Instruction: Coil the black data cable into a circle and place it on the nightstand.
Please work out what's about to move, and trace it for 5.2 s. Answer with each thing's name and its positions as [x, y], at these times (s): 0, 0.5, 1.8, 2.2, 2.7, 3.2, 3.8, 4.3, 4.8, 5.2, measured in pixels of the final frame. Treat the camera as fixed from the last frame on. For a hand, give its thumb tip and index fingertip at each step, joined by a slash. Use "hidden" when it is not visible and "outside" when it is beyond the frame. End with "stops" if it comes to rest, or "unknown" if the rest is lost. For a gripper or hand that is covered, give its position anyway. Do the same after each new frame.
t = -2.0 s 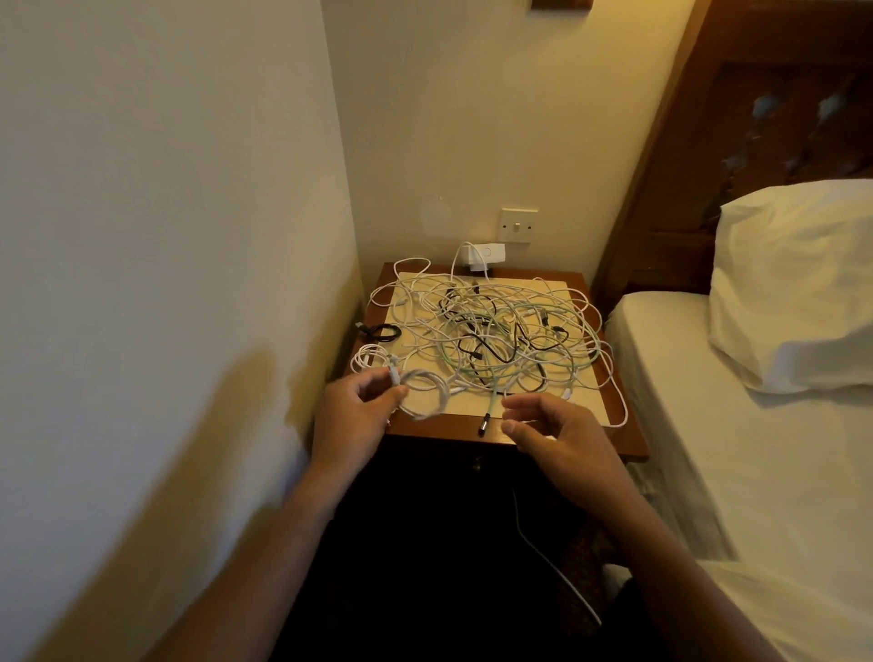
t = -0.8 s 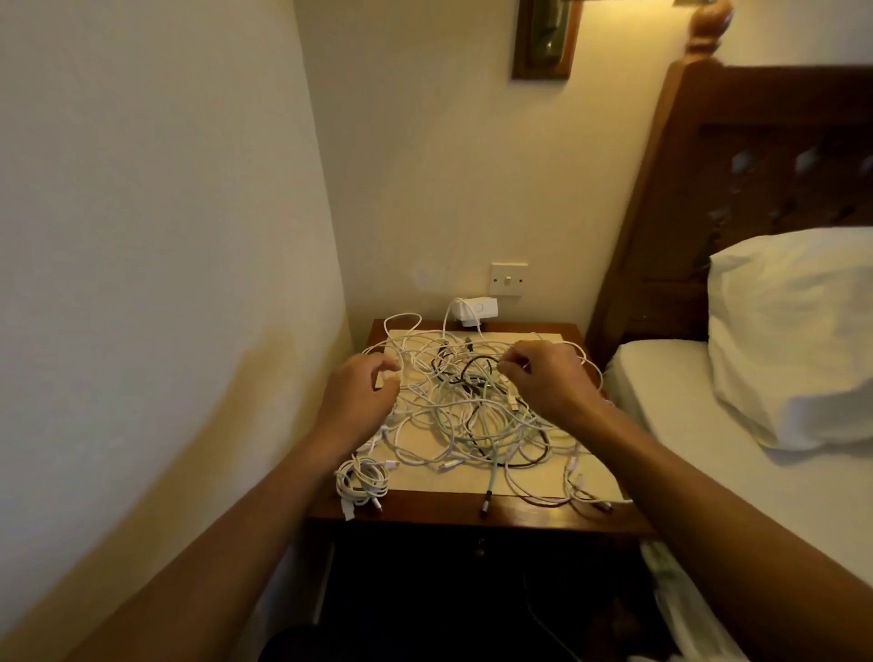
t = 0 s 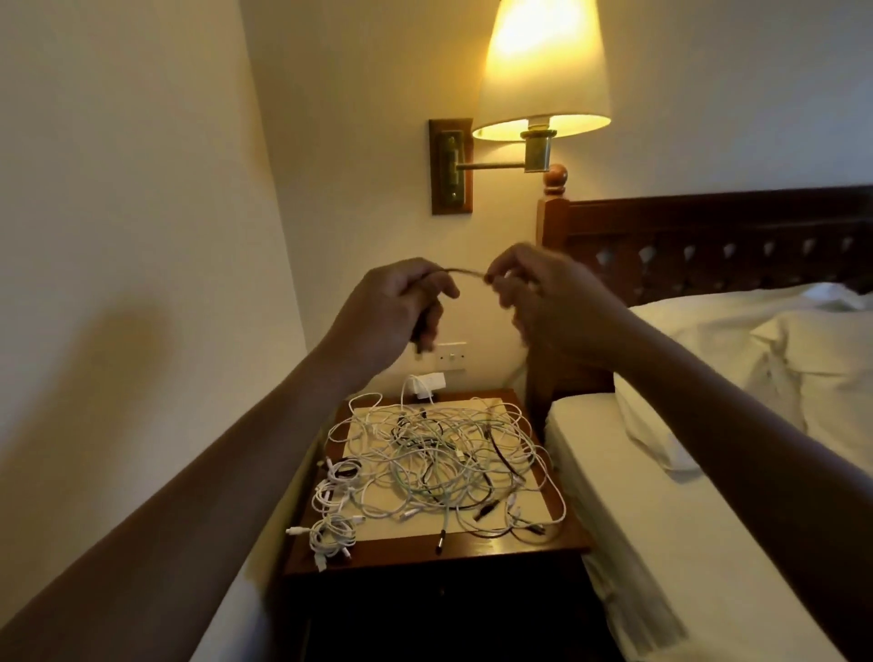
black data cable: [472, 273] [481, 492] [451, 645] [431, 623] [429, 654] [405, 628] [436, 658] [442, 660] [433, 654] [440, 649]
left hand: [439, 278]/[455, 296] [370, 499]/[353, 535] outside [371, 590]/[401, 613] [427, 634]/[454, 653] [398, 560]/[423, 541] outside outside [425, 644]/outside [424, 627]/outside
right hand: [491, 283]/[483, 282] [601, 467]/[597, 475] [474, 603]/[453, 609] [485, 629]/[467, 637] [442, 633]/[433, 645] outside [489, 619]/[477, 615] [494, 595]/[484, 604] [469, 633]/[446, 613] [451, 641]/[444, 654]

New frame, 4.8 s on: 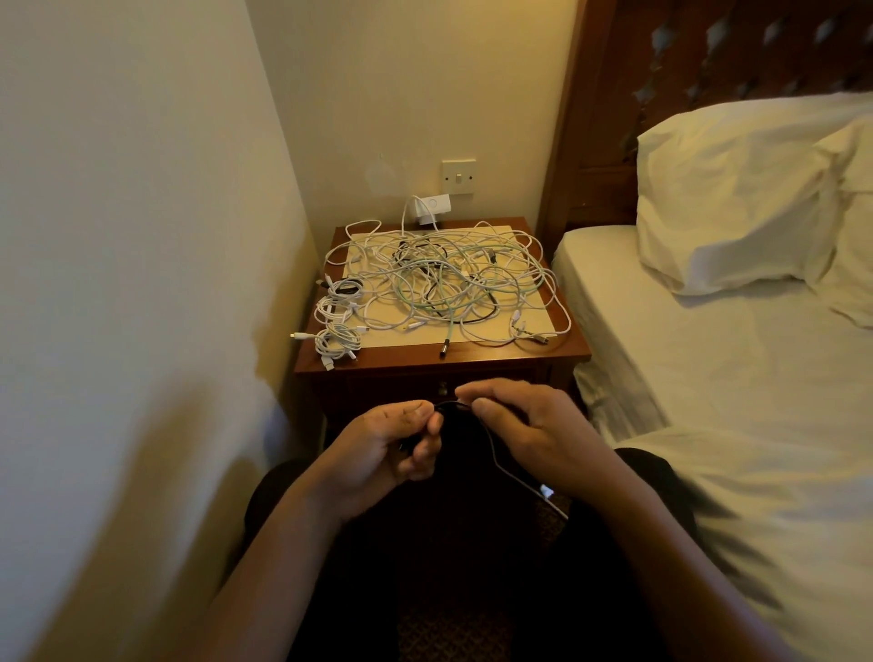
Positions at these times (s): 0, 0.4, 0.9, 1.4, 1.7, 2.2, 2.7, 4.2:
black data cable: [443, 407] [451, 406] [436, 407] [450, 414] [433, 411] [449, 409] [461, 411] [449, 427]
left hand: [433, 409]/[438, 433] [432, 399]/[449, 429] [422, 384]/[440, 402] [432, 394]/[457, 400] [414, 389]/[429, 385] [417, 396]/[441, 399] [434, 405]/[458, 400] [434, 397]/[457, 423]
right hand: [477, 401]/[454, 387] [458, 410]/[451, 420] [507, 401]/[494, 393] [467, 415]/[441, 412] [457, 426]/[446, 413] [474, 432]/[465, 416] [500, 409]/[487, 395] [465, 415]/[465, 399]

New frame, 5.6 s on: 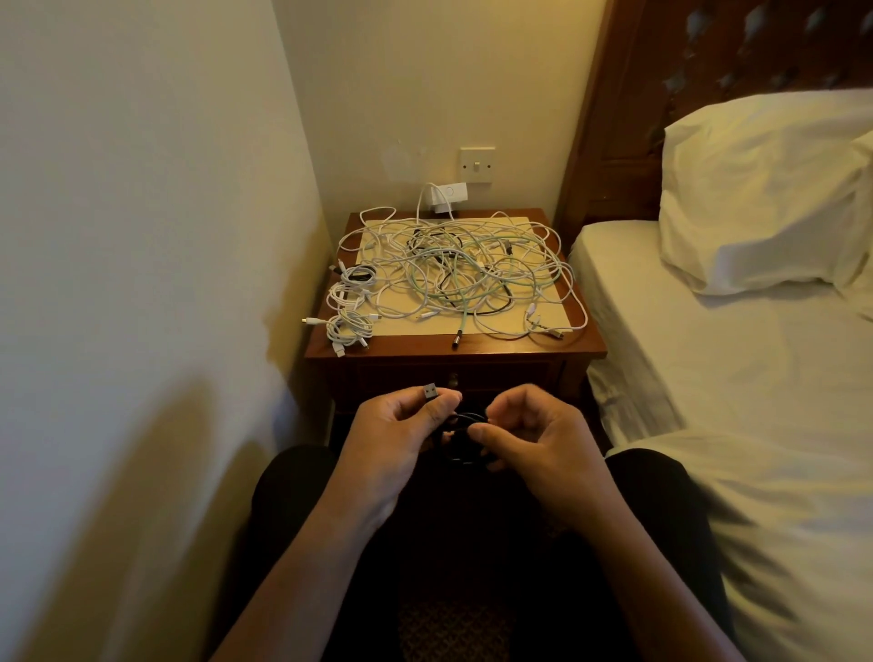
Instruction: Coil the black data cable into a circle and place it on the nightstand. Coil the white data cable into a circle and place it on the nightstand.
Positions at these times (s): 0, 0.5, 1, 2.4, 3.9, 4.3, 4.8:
black data cable: [464, 435] [471, 434] [461, 422] [462, 424] [411, 328] stops
white data cable: hidden hidden hidden hidden hidden [440, 254] [467, 0]
left hand: [449, 397]/[459, 393] [468, 432]/[481, 415] [449, 422]/[463, 416] [451, 412]/[461, 413] [391, 294]/[395, 293] [374, 259]/[381, 257] [382, 169]/[367, 142]
right hand: [475, 430]/[483, 415] [485, 416]/[487, 405] [478, 429]/[474, 413] [475, 425]/[476, 407] [497, 302]/[488, 291] [445, 252]/[446, 251] outside

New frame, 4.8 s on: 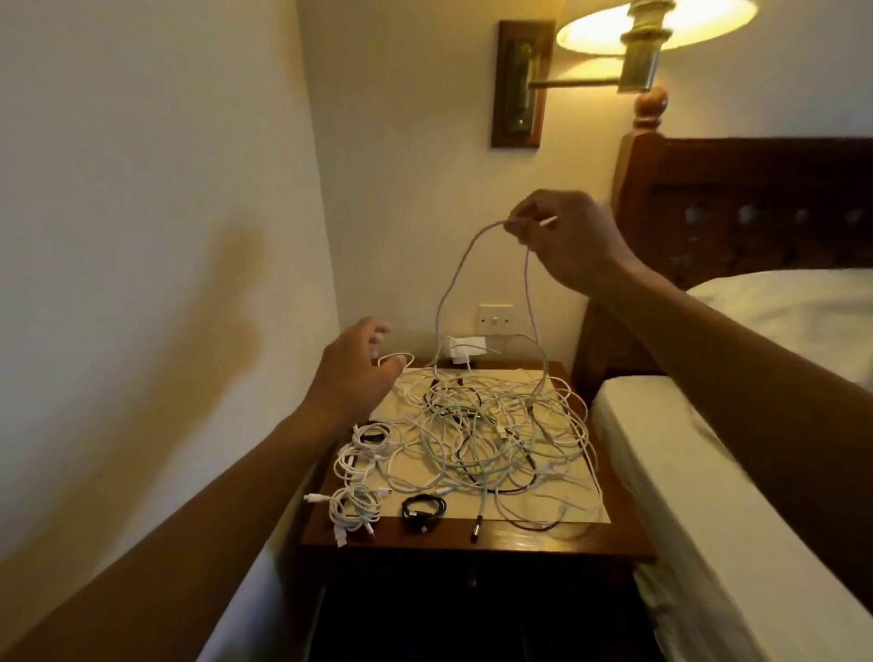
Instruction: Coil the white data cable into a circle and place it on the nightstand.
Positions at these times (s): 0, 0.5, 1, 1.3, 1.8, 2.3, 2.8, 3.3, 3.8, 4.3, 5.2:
white data cable: [494, 225] outside [848, 199] [708, 503] [659, 453] [555, 471] [496, 502] [572, 500] [514, 574] [478, 563] [454, 570]
left hand: [405, 356]/[392, 328] [519, 265]/[518, 251] [593, 377]/[602, 407] [584, 380]/[601, 412] [412, 451]/[416, 486] [486, 492]/[472, 518] [314, 467]/[336, 534] [504, 546]/[543, 593] [490, 587]/[489, 629] [457, 503]/[497, 494] [466, 490]/[486, 472]
right hand: [509, 222]/[507, 221] outside/[703, 5] outside [735, 463]/[697, 401] [734, 446]/[732, 491] [613, 458]/[595, 506] [651, 545]/[648, 586] [651, 607]/[642, 598] [540, 550]/[523, 562] [496, 620]/[473, 635] outside

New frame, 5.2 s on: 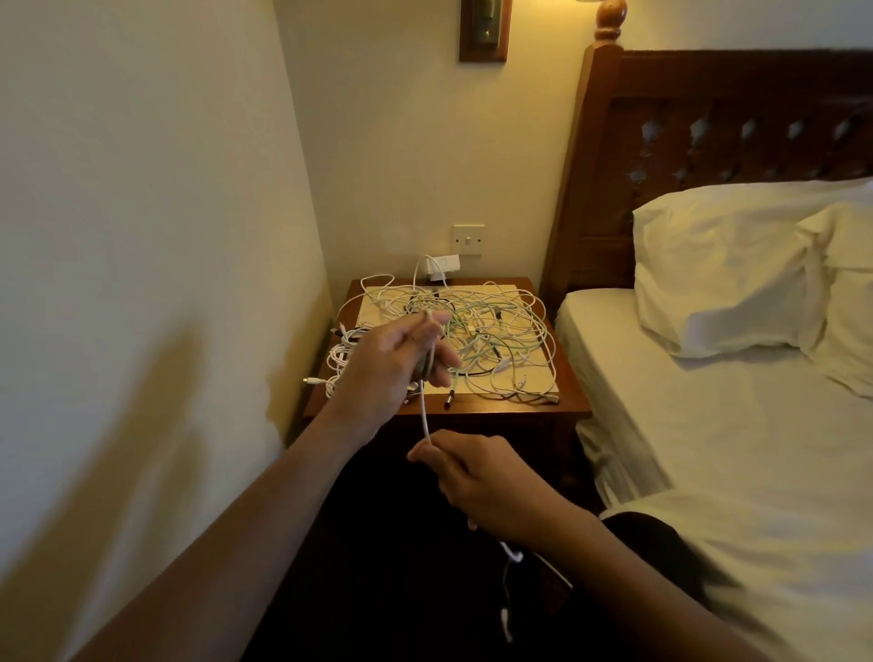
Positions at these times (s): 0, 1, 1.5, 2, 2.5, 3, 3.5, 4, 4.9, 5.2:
white data cable: [424, 382] [367, 360] [302, 372] [357, 324] [439, 361] [425, 416] [402, 360] [448, 428] [445, 457] [443, 458]
left hand: [431, 325]/[448, 318] [328, 312]/[329, 356] [266, 341]/[267, 359] [328, 283]/[329, 321] [415, 320]/[438, 341] [431, 385]/[449, 430] [411, 326]/[425, 318] [440, 430]/[433, 470] [445, 415]/[448, 449] [444, 416]/[439, 447]
right hand: [425, 447]/[414, 462] [538, 449]/[519, 441] [599, 412]/[588, 425] [578, 453]/[569, 441] [463, 400]/[452, 414] [459, 370]/[450, 374] [416, 453]/[398, 434] [508, 398]/[499, 399] [501, 431]/[482, 407] [499, 415]/[489, 418]

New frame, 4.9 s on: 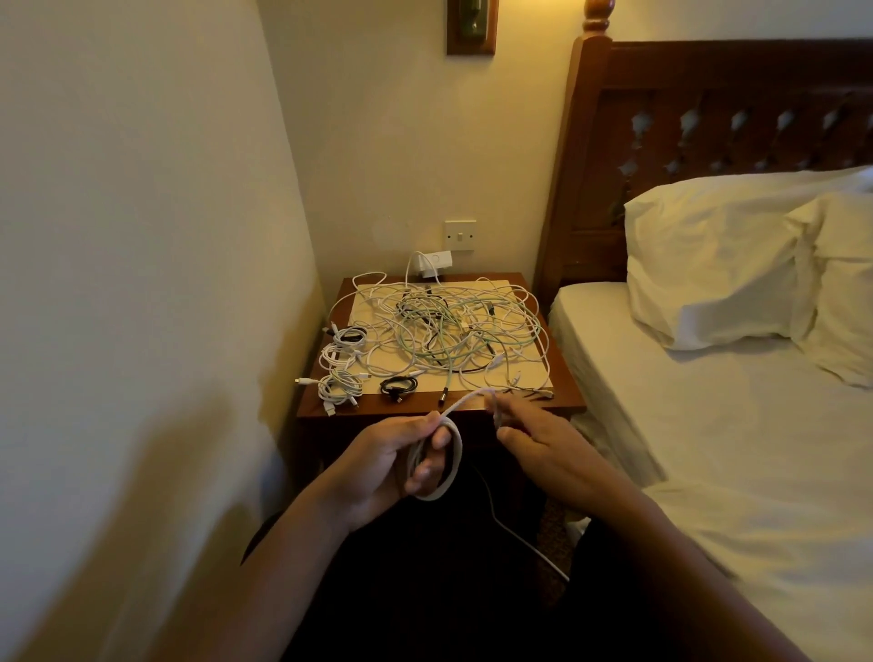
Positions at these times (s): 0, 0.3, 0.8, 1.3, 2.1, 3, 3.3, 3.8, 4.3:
white data cable: [438, 456] [435, 457] [442, 452] [423, 442] [460, 444] [454, 440] [462, 442] [451, 444] [451, 450]
left hand: [437, 413]/[440, 447] [436, 414]/[431, 446] [438, 414]/[457, 440] [413, 413]/[432, 410] [448, 424]/[448, 407] [433, 428]/[440, 425] [443, 435]/[446, 433] [434, 426]/[435, 425] [414, 437]/[428, 439]
right hand: [494, 428]/[475, 404] [491, 412]/[482, 415] [459, 454]/[471, 430] [499, 441]/[481, 435] [463, 447]/[452, 439] [477, 465]/[462, 444] [482, 447]/[459, 449] [454, 469]/[452, 465] [459, 469]/[458, 461]

